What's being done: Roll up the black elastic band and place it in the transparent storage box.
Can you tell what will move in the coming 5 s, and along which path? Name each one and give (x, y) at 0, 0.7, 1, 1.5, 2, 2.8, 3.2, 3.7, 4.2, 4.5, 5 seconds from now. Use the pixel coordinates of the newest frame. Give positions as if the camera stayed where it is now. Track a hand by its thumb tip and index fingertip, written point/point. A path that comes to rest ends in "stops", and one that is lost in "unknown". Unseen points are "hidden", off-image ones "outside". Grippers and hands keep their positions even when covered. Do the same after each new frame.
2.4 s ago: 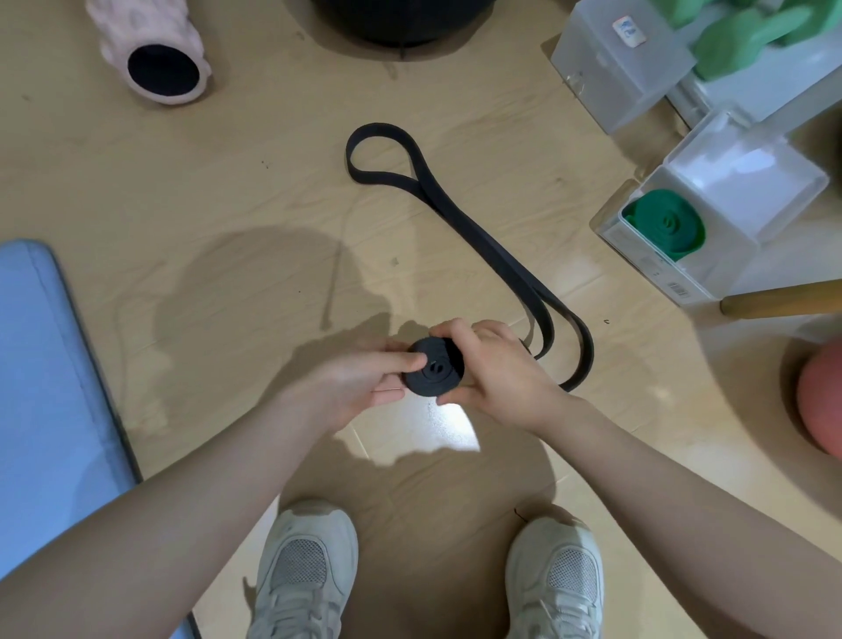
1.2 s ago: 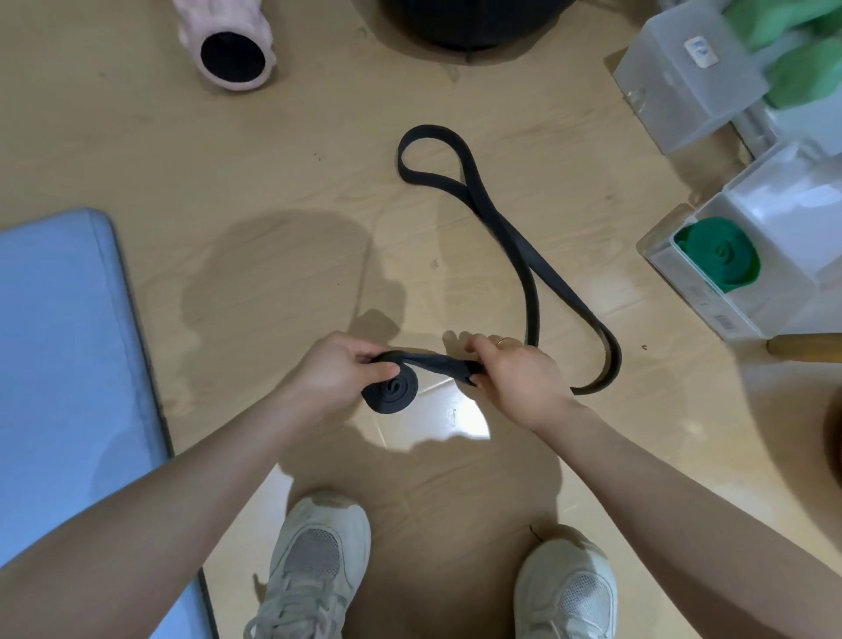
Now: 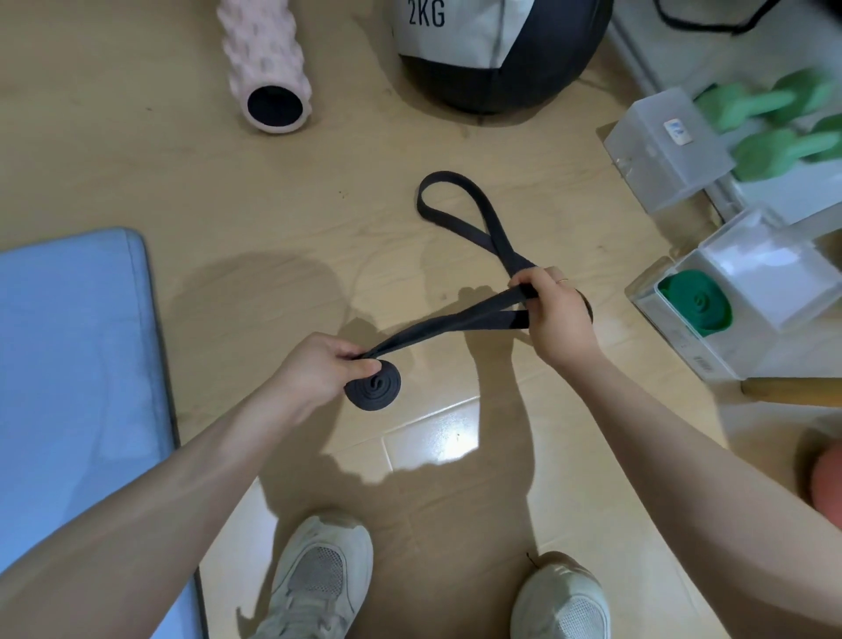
black elastic band: (375, 385) (373, 387) (374, 391) (376, 411) (371, 405) (373, 393) (379, 394) (403, 369) (433, 343) (454, 364) (472, 390)
left hand: (379, 366)/(381, 365) (372, 365)/(372, 363) (371, 372)/(369, 371) (378, 392)/(378, 390) (369, 386)/(373, 382) (375, 374)/(378, 374) (383, 382)/(395, 365) (399, 352)/(411, 341) (420, 328)/(430, 321) (441, 356)/(448, 337) (467, 373)/(468, 361)
right hand: (538, 298)/(515, 283) (562, 315)/(553, 296) (557, 396)/(530, 385) (532, 358)/(521, 365) (499, 340)/(496, 336) (477, 358)/(465, 326) (399, 396)/(397, 369) (420, 361)/(408, 345) (446, 338)/(454, 322) (466, 349)/(459, 337) (478, 367)/(489, 346)

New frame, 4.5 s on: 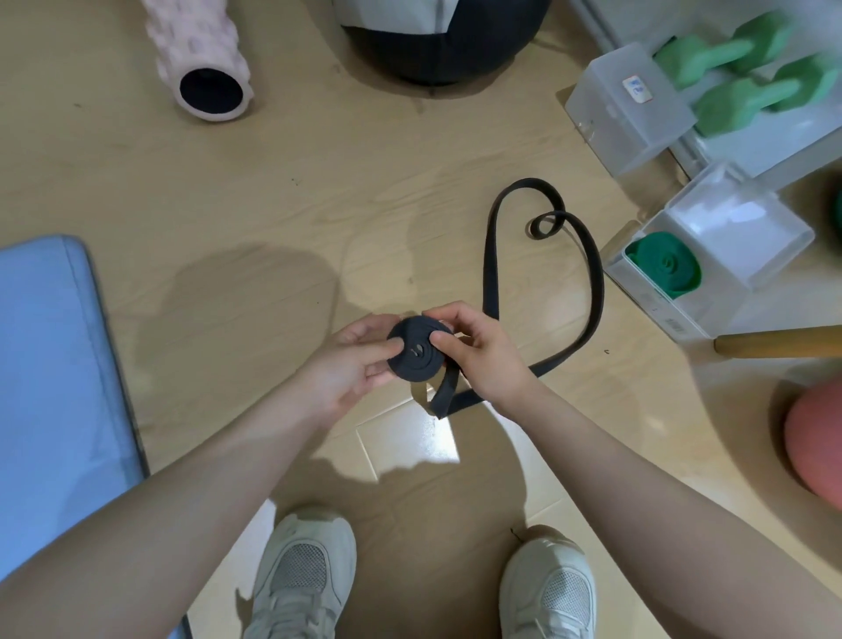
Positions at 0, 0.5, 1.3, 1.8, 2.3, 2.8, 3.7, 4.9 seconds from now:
black elastic band: (417, 349) (438, 373) (443, 333) (459, 383) (446, 374) (436, 364) (431, 360) (429, 350)
left hand: (403, 341)/(409, 322) (431, 357)/(432, 344) (427, 317)/(428, 303) (444, 368)/(443, 358) (451, 358)/(457, 344) (441, 347)/(448, 328) (433, 342)/(443, 325) (427, 331)/(434, 311)
right hand: (429, 332)/(420, 321) (441, 350)/(452, 327) (462, 341)/(476, 327) (475, 357)/(460, 352) (463, 359)/(473, 346) (490, 373)/(495, 361) (474, 352)/(479, 346) (443, 340)/(460, 320)

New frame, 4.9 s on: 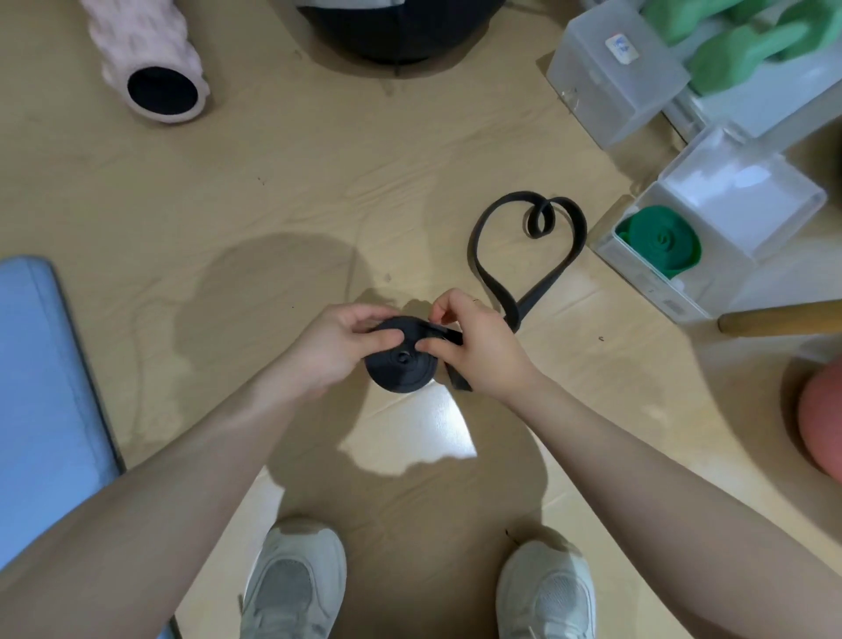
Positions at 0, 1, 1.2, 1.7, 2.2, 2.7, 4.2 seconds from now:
black elastic band: (401, 354) (331, 311) (314, 318) (274, 328) (276, 346) (265, 353) (280, 339)
left hand: (398, 334)/(406, 312) (317, 296)/(313, 279) (300, 304)/(298, 289) (254, 312)/(248, 292) (260, 330)/(259, 315) (246, 337)/(246, 317) (263, 325)/(260, 321)
right hand: (415, 343)/(433, 320) (541, 218)/(550, 197) (568, 222)/(584, 197) (688, 239)/(662, 265) (402, 334)/(387, 294) (339, 342)/(314, 308) (544, 370)/(548, 369)

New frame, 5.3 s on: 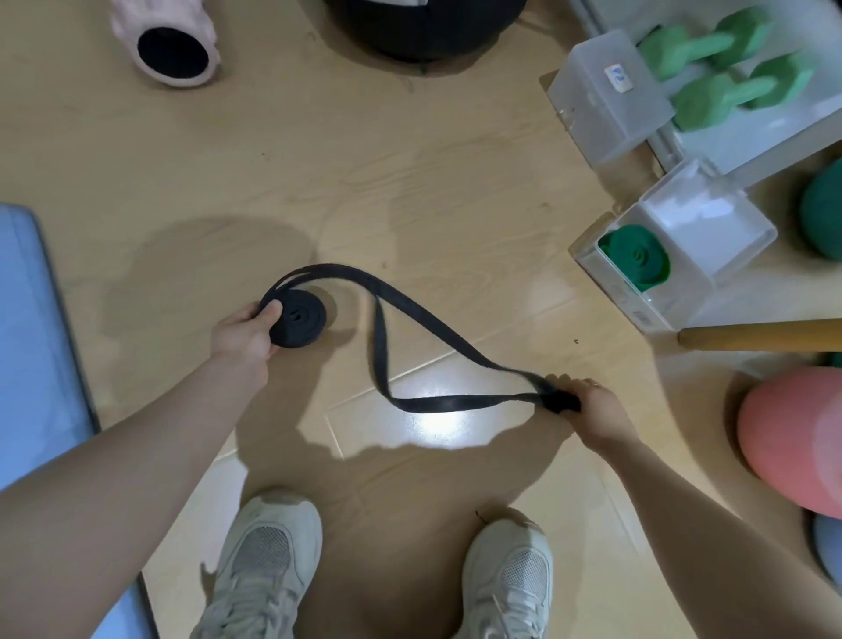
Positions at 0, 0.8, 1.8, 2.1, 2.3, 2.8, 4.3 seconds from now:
black elastic band: (296, 318) (271, 319) (273, 354) (325, 320) (366, 304) (394, 374) (402, 286)
left hand: (279, 300)/(269, 297) (253, 303)/(245, 299) (261, 340)/(263, 312) (310, 299)/(314, 279) (353, 281)/(359, 261) (413, 363)/(403, 346) (381, 282)/(387, 262)
right hand: (562, 409)/(560, 400) (616, 369)/(616, 365) (323, 331)/(318, 321) (357, 312)/(350, 286) (390, 299)/(377, 288) (402, 349)/(412, 337) (421, 295)/(428, 248)

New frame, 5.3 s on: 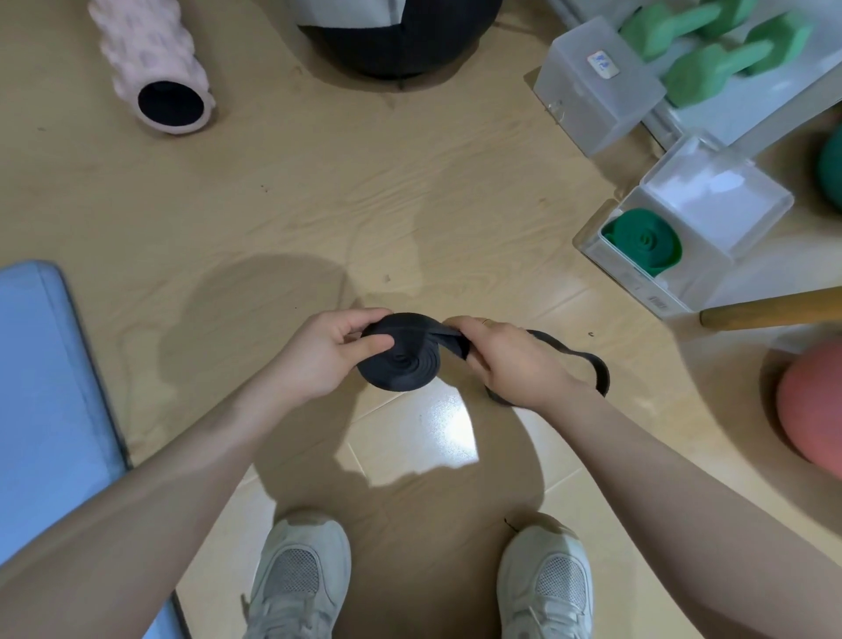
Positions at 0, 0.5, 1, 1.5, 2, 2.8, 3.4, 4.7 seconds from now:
black elastic band: (400, 353) (395, 333) (420, 332) (419, 351) (417, 326) (443, 380) (463, 314) (446, 371)
left hand: (390, 336)/(409, 318) (375, 315)/(386, 292) (397, 339)/(403, 320) (410, 337)/(421, 317) (397, 314)/(403, 296) (443, 357)/(447, 345) (438, 293)/(443, 285) (440, 349)/(441, 339)
right hand: (472, 344)/(441, 318) (448, 331)/(426, 314) (440, 313)/(425, 292) (454, 345)/(451, 335) (459, 324)/(450, 309) (451, 361)/(441, 335) (494, 291)/(494, 276) (459, 333)/(443, 324)

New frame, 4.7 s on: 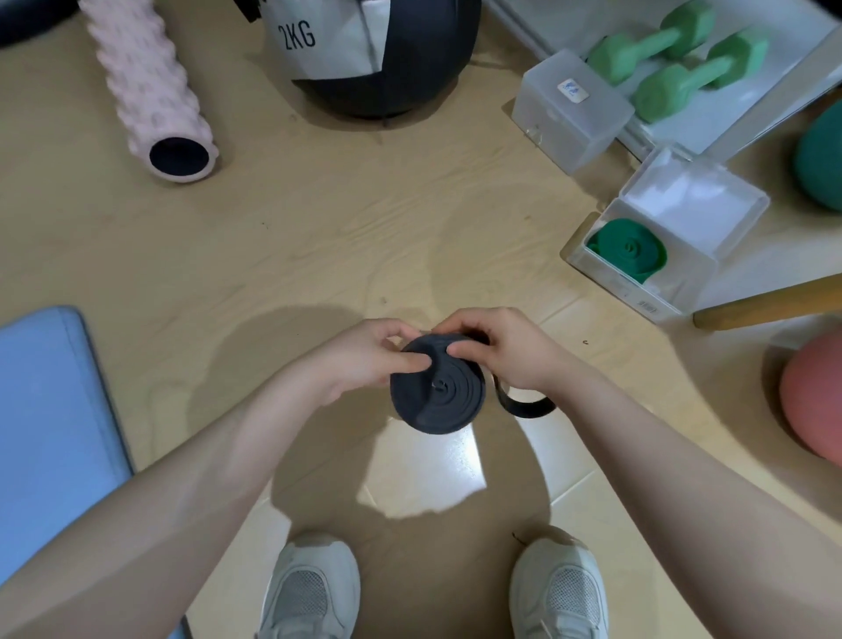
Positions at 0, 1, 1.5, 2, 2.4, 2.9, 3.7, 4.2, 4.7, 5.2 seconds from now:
black elastic band: (438, 383) (424, 328) (435, 383) (436, 381) (442, 368) (430, 339) (426, 134) (500, 94) (488, 121) (489, 131)
left hand: (431, 362)/(432, 352) (404, 331)/(408, 327) (427, 339)/(432, 332) (437, 351)/(441, 326) (426, 334)/(428, 318) (402, 310)/(401, 294) (427, 90)/(441, 35) (494, 74)/(507, 25) (475, 107)/(479, 75) (478, 121)/(485, 86)
right hand: (448, 346)/(433, 338) (450, 324)/(452, 288) (454, 362)/(434, 330) (448, 356)/(438, 319) (454, 336)/(472, 323) (450, 332)/(452, 288) (450, 107)/(432, 39) (515, 85)/(510, 37) (546, 106)/(555, 89) (563, 154)/(570, 127)

